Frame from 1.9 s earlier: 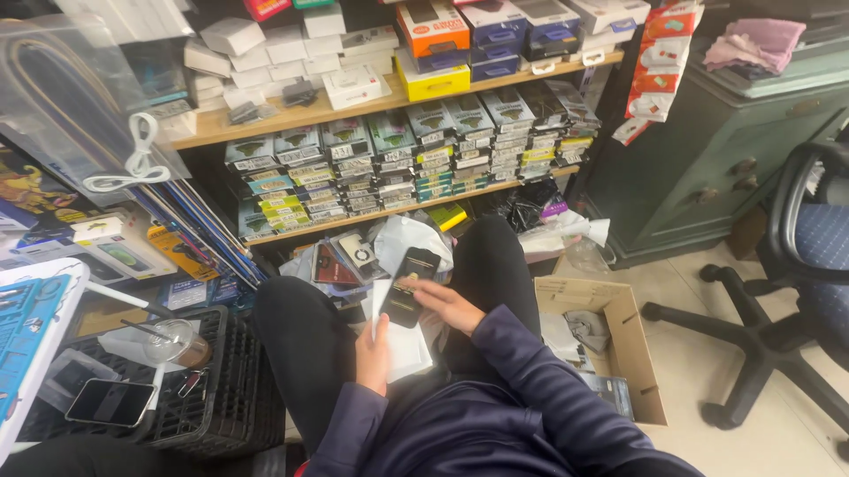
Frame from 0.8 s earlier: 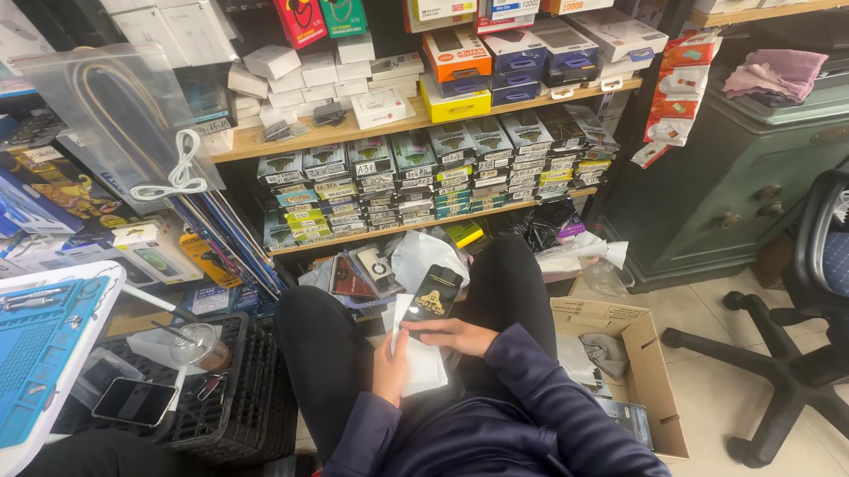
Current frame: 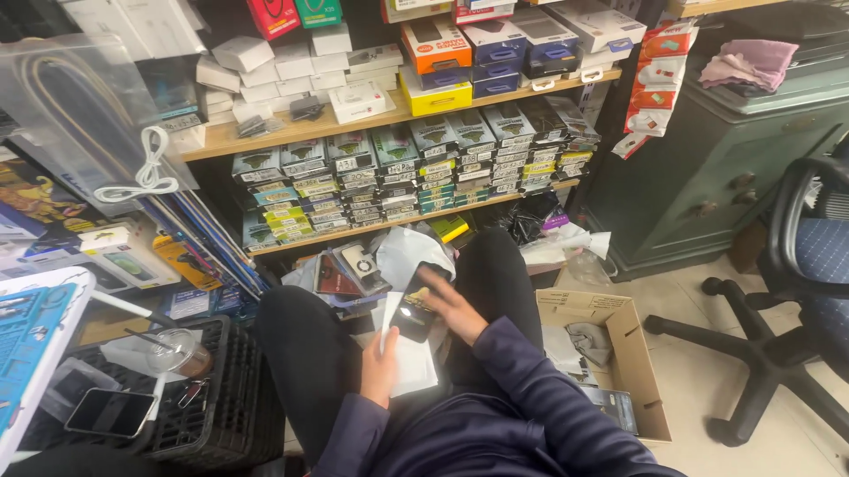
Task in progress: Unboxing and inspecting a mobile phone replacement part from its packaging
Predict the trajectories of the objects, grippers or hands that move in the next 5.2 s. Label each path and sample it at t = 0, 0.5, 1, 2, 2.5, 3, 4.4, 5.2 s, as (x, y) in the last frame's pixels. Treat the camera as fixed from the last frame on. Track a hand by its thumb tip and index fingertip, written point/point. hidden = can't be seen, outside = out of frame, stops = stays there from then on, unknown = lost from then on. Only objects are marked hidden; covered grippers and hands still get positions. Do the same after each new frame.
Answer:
black screen protector with gold logo: (421, 302) (410, 297) (399, 294) (423, 302) (421, 301) (422, 297) (428, 280) (424, 285)
white paper sleeve: (390, 318) (380, 318) (370, 318) (392, 318) (388, 318) (390, 319) (414, 356) (415, 356)
stack of white paper sleeves: (413, 363) (409, 361) (403, 357) (414, 365) (412, 363) (413, 364) (388, 321) (388, 319)
left hand: (393, 330)/(402, 326) (384, 329)/(394, 327) (380, 321)/(374, 322) (395, 328)/(406, 327) (392, 328)/(404, 327) (407, 321)/(398, 324) (410, 325)/(408, 326) (402, 324)/(407, 328)
right hand: (424, 295)/(419, 271) (413, 318)/(395, 308) (407, 327)/(392, 314) (438, 283)/(433, 259) (424, 292)/(417, 271) (420, 294)/(418, 301) (431, 278)/(428, 291) (431, 287)/(426, 292)

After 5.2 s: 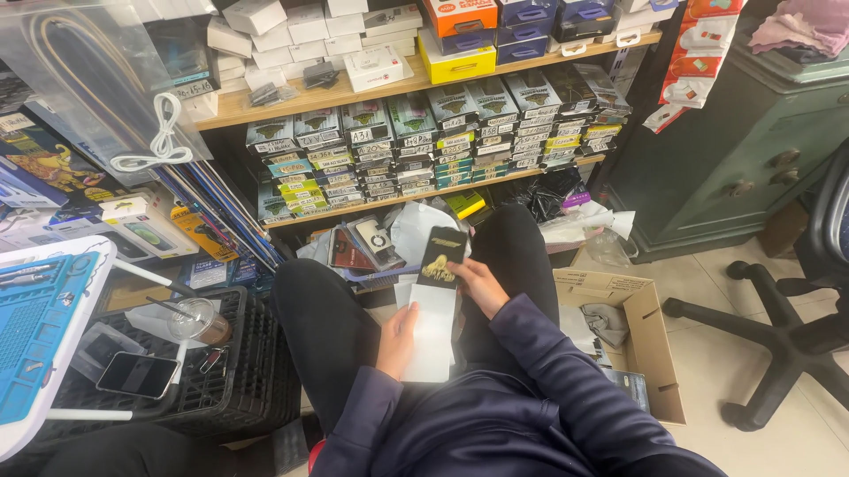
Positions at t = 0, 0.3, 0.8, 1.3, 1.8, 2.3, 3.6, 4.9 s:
black screen protector with gold logo: (440, 262) (436, 276) (422, 281) hidden hidden hidden hidden hidden
white paper sleeve: (430, 333) (429, 335) (424, 333) (436, 312) (603, 294) (577, 332) hidden hidden
stack of white paper sleeves: (403, 295) (405, 294) (402, 293) (405, 300) (419, 322) (419, 322) (403, 298) (412, 293)
left hand: (418, 300)/(422, 304) (419, 303)/(420, 305) (413, 300)/(415, 301) (405, 301)/(417, 304) (405, 299)/(429, 305) (405, 303)/(426, 309) (423, 301)/(411, 284) (437, 311)/(432, 306)
right hand: (447, 264)/(442, 269) (450, 265)/(451, 239) (435, 287)/(432, 277) (453, 270)/(455, 256) (627, 311)/(638, 317) (593, 351)/(598, 353) (441, 279)/(441, 261) (446, 273)/(443, 283)

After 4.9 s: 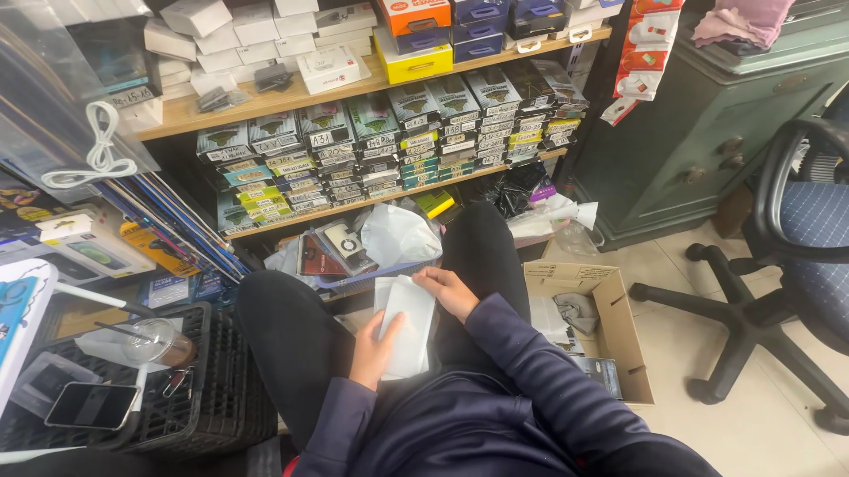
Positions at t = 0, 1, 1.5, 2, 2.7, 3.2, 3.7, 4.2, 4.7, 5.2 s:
stack of white paper sleeves: (383, 298) (378, 297) (404, 343) stops
black screen protector with gold logo: hidden (413, 259) (417, 266) (401, 280) (400, 278) (404, 280) stops
white paper sleeve: (407, 326) (403, 321) (379, 304) stops
left hand: (409, 315)/(404, 309) (401, 306)/(398, 308) (389, 308)/(390, 313) (382, 308)/(388, 317) (378, 311)/(387, 319) (383, 304)/(392, 312) (384, 308)/(395, 322) (388, 307)/(398, 316) (384, 308)/(396, 318) (383, 301)/(392, 308)
right hand: (417, 275)/(414, 285) (415, 263)/(411, 273) (427, 250)/(431, 269) (408, 277)/(399, 257) (400, 297)/(386, 288) (408, 286)/(400, 264) (411, 280)/(404, 255) (413, 279)/(408, 252) (413, 279)/(406, 254) (417, 272)/(417, 245)

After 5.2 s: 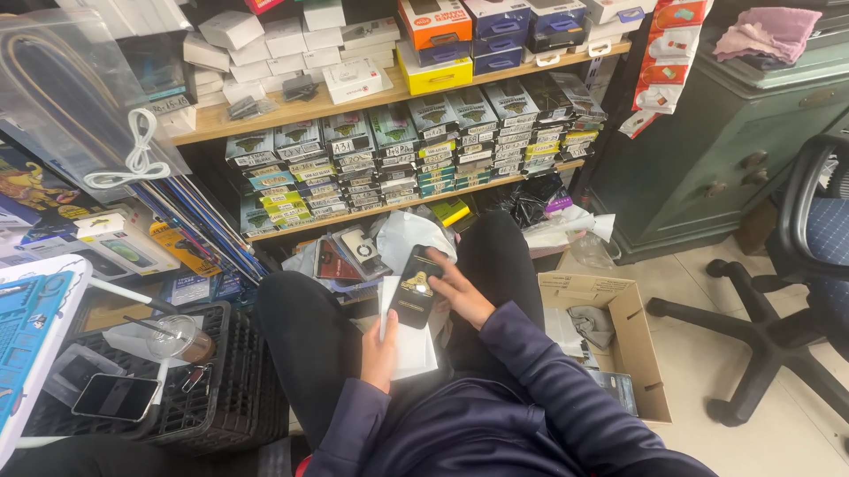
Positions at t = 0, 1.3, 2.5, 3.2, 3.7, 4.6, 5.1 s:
black screen protector with gold logo: (419, 286) (418, 288) (424, 287) (423, 286) (420, 285) (403, 279) (429, 285)
left hand: (395, 305)/(404, 313) (395, 308)/(404, 316) (399, 311)/(408, 319) (397, 312)/(407, 319) (395, 312)/(406, 321) (386, 307)/(396, 311) (422, 315)/(419, 317)
right hand: (430, 278)/(430, 252) (421, 288)/(415, 263) (415, 326)/(397, 309) (422, 292)/(410, 269) (411, 299)/(398, 281) (411, 323)/(394, 315) (426, 281)/(423, 272)

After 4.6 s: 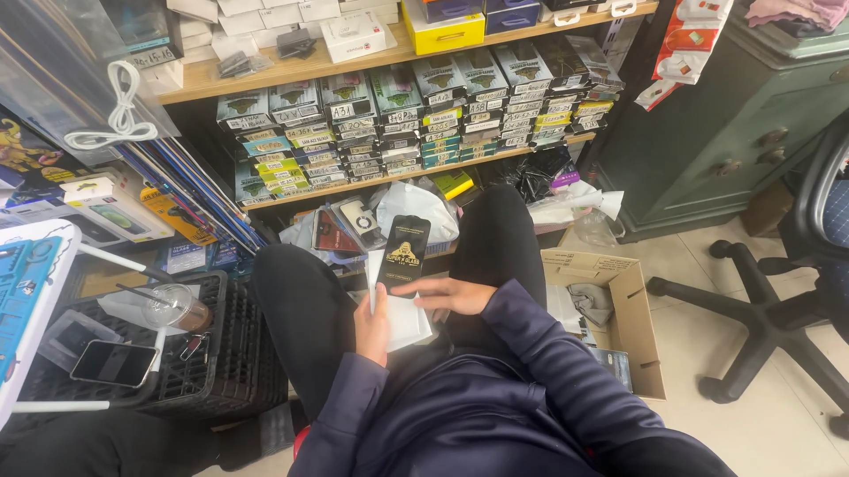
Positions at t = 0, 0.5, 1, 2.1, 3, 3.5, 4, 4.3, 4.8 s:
stack of white paper sleeves: (407, 322) (424, 327) (391, 284) (396, 281) (410, 315) (407, 305) (403, 304) (405, 305) (386, 276)
black screen protector with gold logo: (403, 254) (430, 262) (443, 244) (430, 256) hidden hidden hidden hidden hidden
white paper sleeve: (373, 278) (401, 288) (415, 313) (419, 317) (445, 253) (575, 301) (551, 305) hidden hidden
left hand: (386, 283)/(396, 287) (423, 292)/(419, 294) (404, 290)/(405, 295) (415, 290)/(415, 290) (393, 286)/(406, 289) (393, 289)/(415, 292) (393, 294)/(412, 292) (398, 301)/(407, 287) (408, 294)/(404, 278)
right hand: (411, 300)/(393, 292) (427, 257)/(424, 248) (449, 234)/(443, 232) (433, 257)/(436, 227) (477, 226)/(477, 217) (599, 309)/(606, 314) (556, 314)/(559, 317) (545, 224)/(546, 223) (426, 272)/(423, 254)

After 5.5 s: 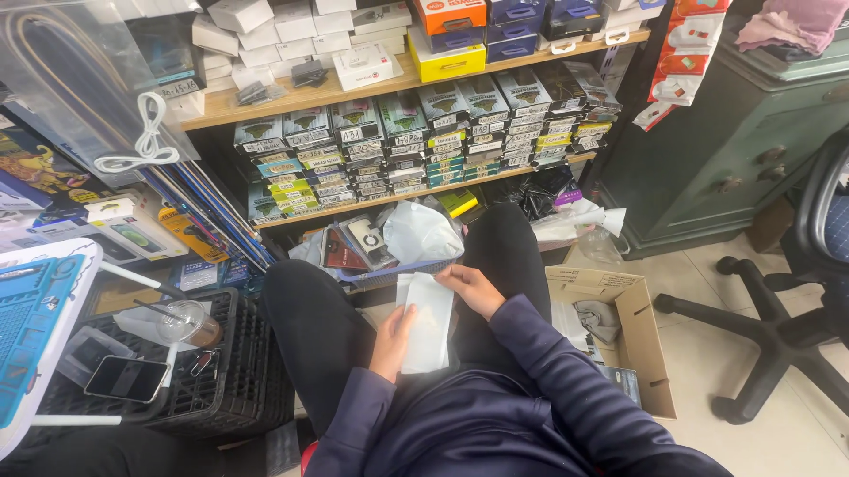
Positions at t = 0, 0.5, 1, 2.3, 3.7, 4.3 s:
stack of white paper sleeves: (403, 294) (405, 296) (403, 289) (418, 335) stops
white paper sleeve: (427, 322) (429, 320) (425, 316) (394, 297) stops
left hand: (418, 304)/(422, 303) (424, 307)/(424, 303) (417, 302)/(414, 302) stops
right hand: (438, 272)/(439, 285) (443, 259)/(441, 266) (440, 259)/(435, 261) (425, 292)/(411, 281) (418, 309)/(402, 291) (426, 296)/(411, 284)

